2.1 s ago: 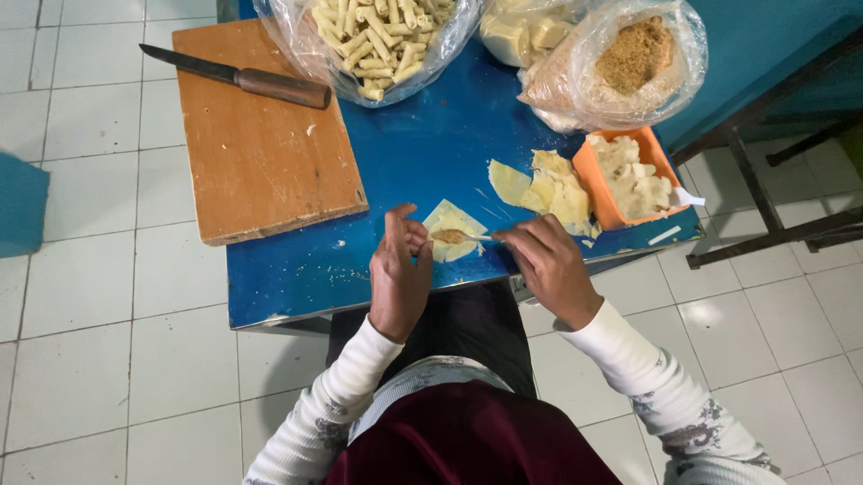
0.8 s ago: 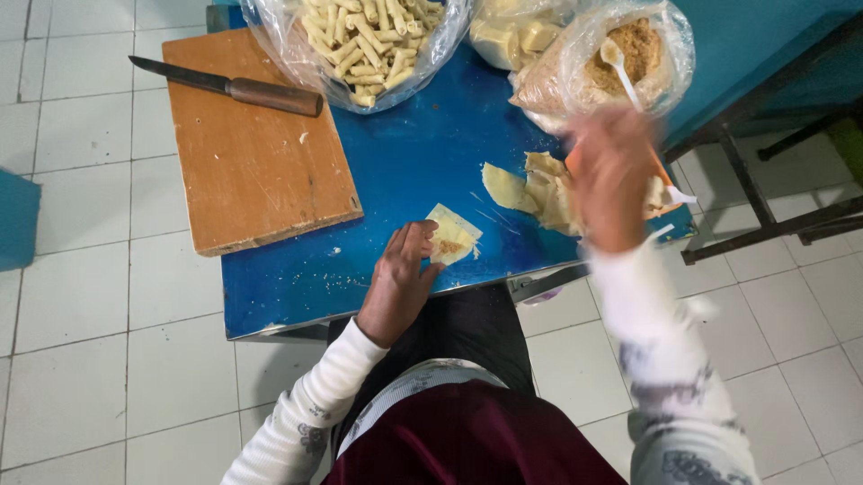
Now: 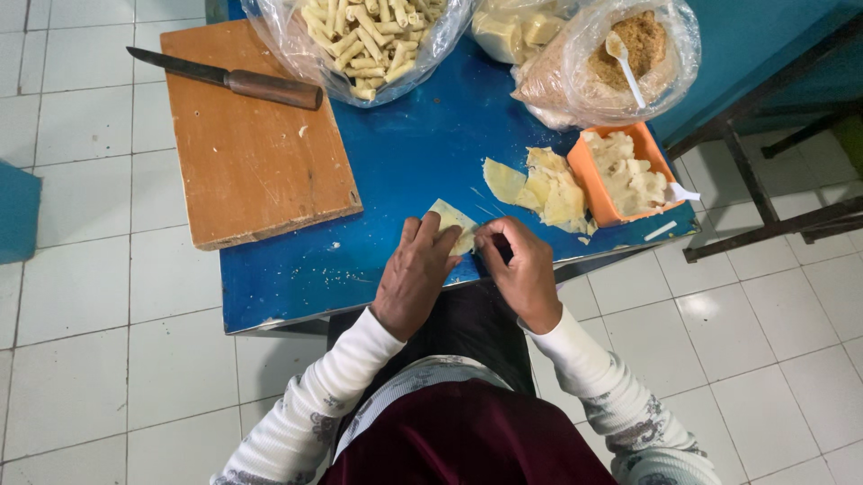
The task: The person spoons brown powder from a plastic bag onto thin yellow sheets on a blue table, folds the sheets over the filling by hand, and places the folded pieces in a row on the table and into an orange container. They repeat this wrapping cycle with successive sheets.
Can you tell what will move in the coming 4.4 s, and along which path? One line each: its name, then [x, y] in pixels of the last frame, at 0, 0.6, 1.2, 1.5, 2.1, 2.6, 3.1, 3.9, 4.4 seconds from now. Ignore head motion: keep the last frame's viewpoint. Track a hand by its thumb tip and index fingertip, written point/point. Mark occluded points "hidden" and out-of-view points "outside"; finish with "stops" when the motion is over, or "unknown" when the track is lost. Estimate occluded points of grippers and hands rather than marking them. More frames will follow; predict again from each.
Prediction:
thin yellow wrapper with filling: [453, 229] [451, 234] [445, 228] [445, 232] [444, 232] [443, 228] [442, 224] [443, 213] [426, 83]
left hand: [458, 264]/[459, 226] [452, 271]/[448, 226] [435, 238]/[438, 237] [430, 233]/[435, 230] [441, 235]/[435, 231] [439, 233]/[433, 225] [437, 232]/[436, 217] [427, 238]/[415, 225] [429, 230]/[422, 228]
right hand: [478, 237]/[484, 232] [463, 257]/[459, 240] [458, 229]/[460, 224] [457, 241]/[451, 229] [452, 239]/[456, 232] [449, 237]/[456, 228] [456, 230]/[456, 220] [454, 215]/[445, 202] [470, 93]/[453, 69]

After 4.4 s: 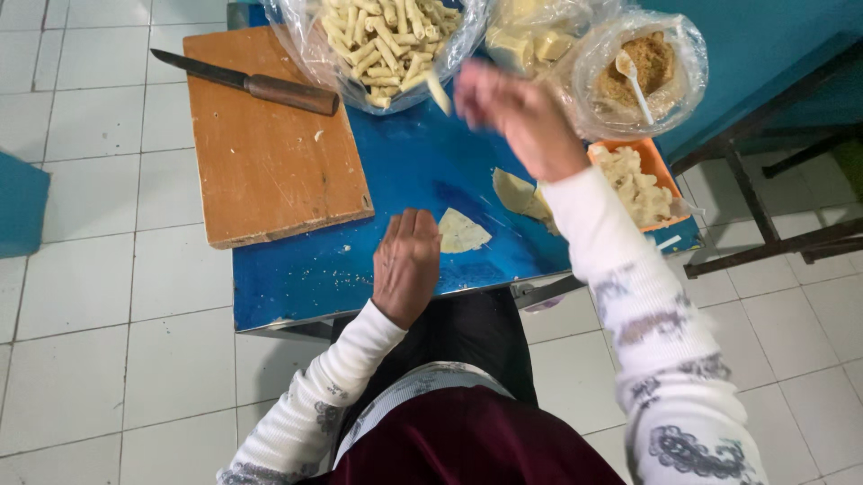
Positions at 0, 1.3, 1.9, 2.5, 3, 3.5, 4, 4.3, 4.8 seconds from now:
white plastic spoon: [635, 86] [642, 101] [649, 107] [485, 250] [485, 250] [489, 244] [655, 97] [635, 97] [636, 99]
thin yellow wrapper with filling: [438, 93] [408, 107] stops
thin yellow wrapper with filling: [461, 233] [461, 233] [461, 233] [461, 233] [461, 233] [461, 233] [461, 233] [461, 233] [468, 250]
left hand: [435, 237]/[429, 235] [431, 258]/[427, 229] [423, 260]/[415, 230] [424, 258]/[413, 223] [427, 256]/[419, 220] [429, 256]/[422, 216] [443, 273]/[441, 229] [437, 256]/[443, 231] [441, 267]/[443, 242]
right hand: [481, 104]/[464, 81] [675, 118]/[669, 111] [676, 126]/[674, 114] [527, 254]/[520, 246] [525, 251]/[520, 244] [534, 245]/[528, 238] [691, 124]/[686, 114] [633, 119]/[644, 98] [484, 252]/[491, 244]

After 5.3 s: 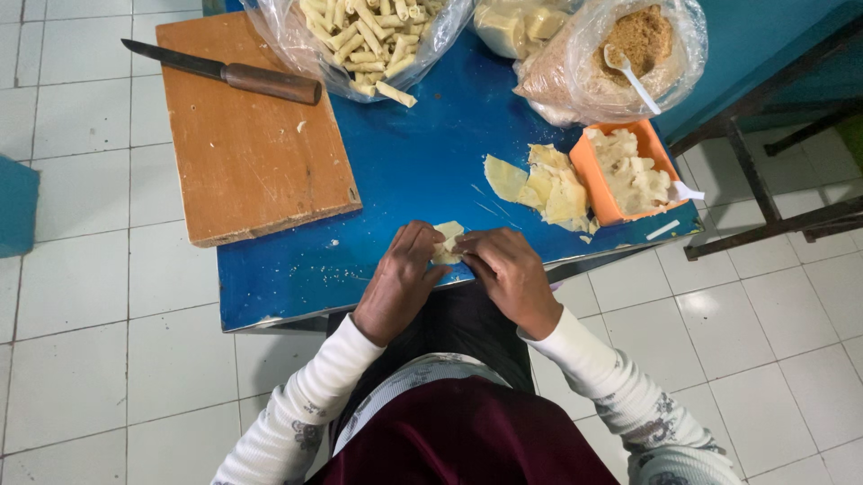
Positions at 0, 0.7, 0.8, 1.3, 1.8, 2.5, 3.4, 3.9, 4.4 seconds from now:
thin yellow wrapper with filling: [448, 244] [447, 238] [449, 241] [449, 264] [445, 264] [446, 253] hidden hidden hidden
clear plastic bag of yellow sheets: [519, 26] [519, 26] [519, 26] [519, 26] [519, 26] [519, 26] [519, 26] outside hidden
left hand: [446, 272]/[441, 241] [441, 252]/[439, 243] [444, 256]/[441, 251] [442, 272]/[440, 267] [442, 270]/[440, 259] [433, 257]/[437, 249] [475, 330]/[486, 264] [433, 232]/[428, 225] [413, 243]/[419, 228]
right hand: [465, 256]/[461, 245] [455, 251]/[457, 238] [455, 258]/[457, 246] [454, 274]/[457, 264] [453, 270]/[455, 261] [472, 265]/[457, 247] outside outside unknown

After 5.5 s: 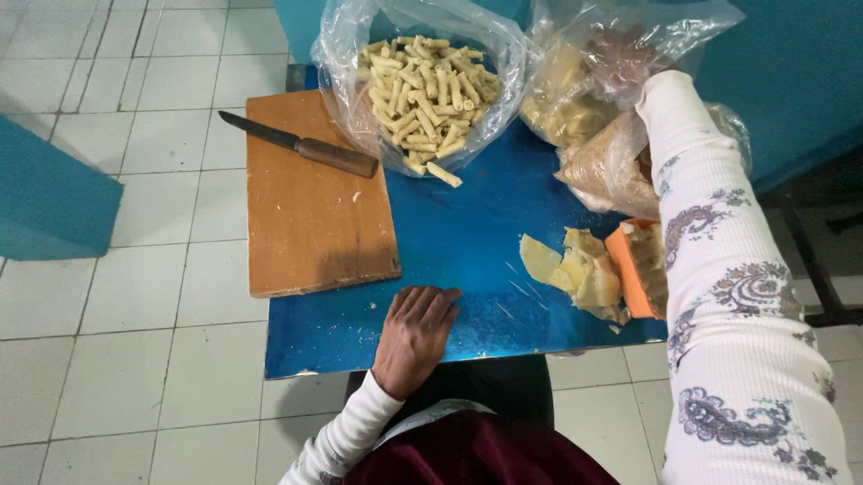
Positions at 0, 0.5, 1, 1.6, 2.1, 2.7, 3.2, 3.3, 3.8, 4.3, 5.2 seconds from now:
clear plastic bag of yellow sheets: [577, 81] [587, 87] [589, 94] [581, 79] [584, 81] [587, 84] [583, 78] [583, 78] [580, 74] [583, 88] [583, 88]
stack of thin yellow sheets: hidden [659, 47] [468, 270] [441, 278] [437, 290] [449, 271] [447, 286] [444, 284] [454, 271] [458, 260] [461, 282]
left hand: [455, 311]/[455, 294] [452, 308]/[453, 289] [471, 303]/[465, 254] [424, 301]/[425, 275] [415, 293]/[418, 268] [431, 277]/[433, 250] [425, 285]/[431, 257] [424, 284]/[428, 257] [416, 272]/[439, 244] [430, 260]/[449, 233] [473, 294]/[454, 244]
right hand: [583, 76]/[591, 62] [650, 58]/[675, 45] [483, 288]/[487, 234] [599, 83]/[605, 91] [639, 44]/[633, 58] [511, 168]/[513, 155] unknown

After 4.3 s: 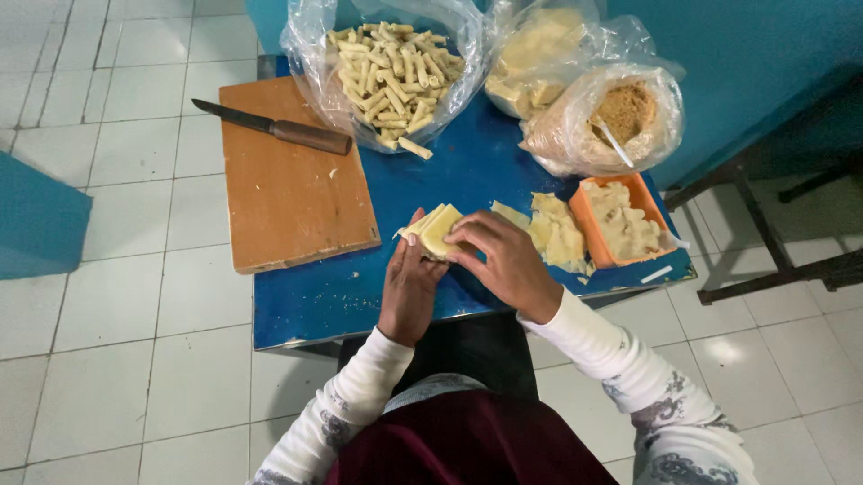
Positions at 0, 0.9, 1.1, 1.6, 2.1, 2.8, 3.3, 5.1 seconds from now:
stack of thin yellow sheets: [436, 233] [441, 256] [437, 257] [432, 257] [432, 261] [416, 266] [423, 253] [412, 261]
thin yellow sheet: hidden hidden [456, 259] [450, 259] [450, 269] [450, 196] [456, 203] hidden
thin yellow sheet: hidden hidden hidden hidden hidden hidden [440, 254] [453, 203]
left hand: [409, 235]/[426, 210] [453, 265]/[431, 222] [443, 259]/[432, 227] [441, 263]/[426, 227] [434, 271]/[424, 229] [411, 273]/[398, 236] [427, 257]/[413, 226] [405, 263]/[394, 233]
right hand: [451, 257]/[452, 240] [467, 251]/[463, 261] [474, 244]/[470, 248] [468, 252]/[468, 254] [461, 259]/[460, 263] [465, 203]/[462, 197] [449, 258]/[454, 251] [388, 74]/[366, 38]

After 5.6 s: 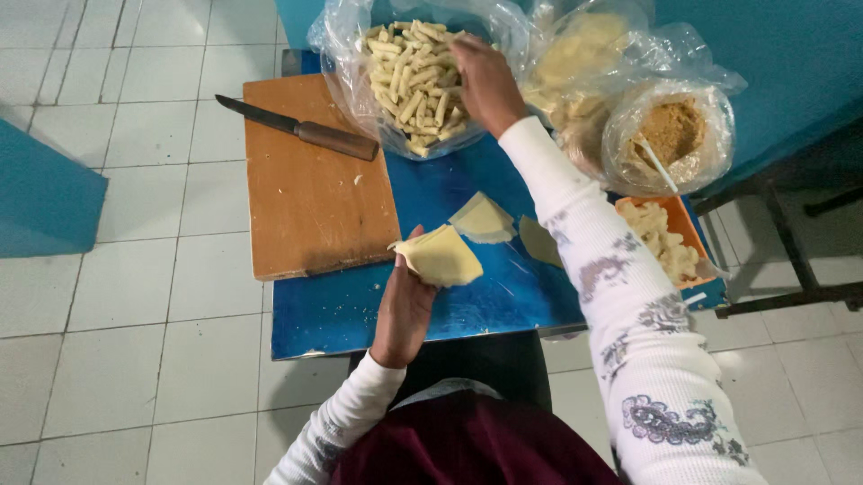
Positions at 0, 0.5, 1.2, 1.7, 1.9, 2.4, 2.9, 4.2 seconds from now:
thin yellow sheet: hidden hidden hidden [460, 274] [462, 275] [468, 269] [506, 212] [483, 219]
left hand: [399, 256]/[421, 229] [417, 254]/[428, 225] [451, 275]/[428, 227] [443, 276]/[423, 227] [445, 277]/[422, 228] [446, 272]/[426, 229] [425, 278]/[411, 237] [447, 275]/[426, 233]
right hand: [443, 62]/[424, 30] [453, 265]/[457, 254] [460, 267]/[462, 265] [460, 274]/[464, 269] [465, 268]/[469, 267] [489, 252]/[481, 254] [515, 206]/[511, 203] [474, 266]/[475, 274]

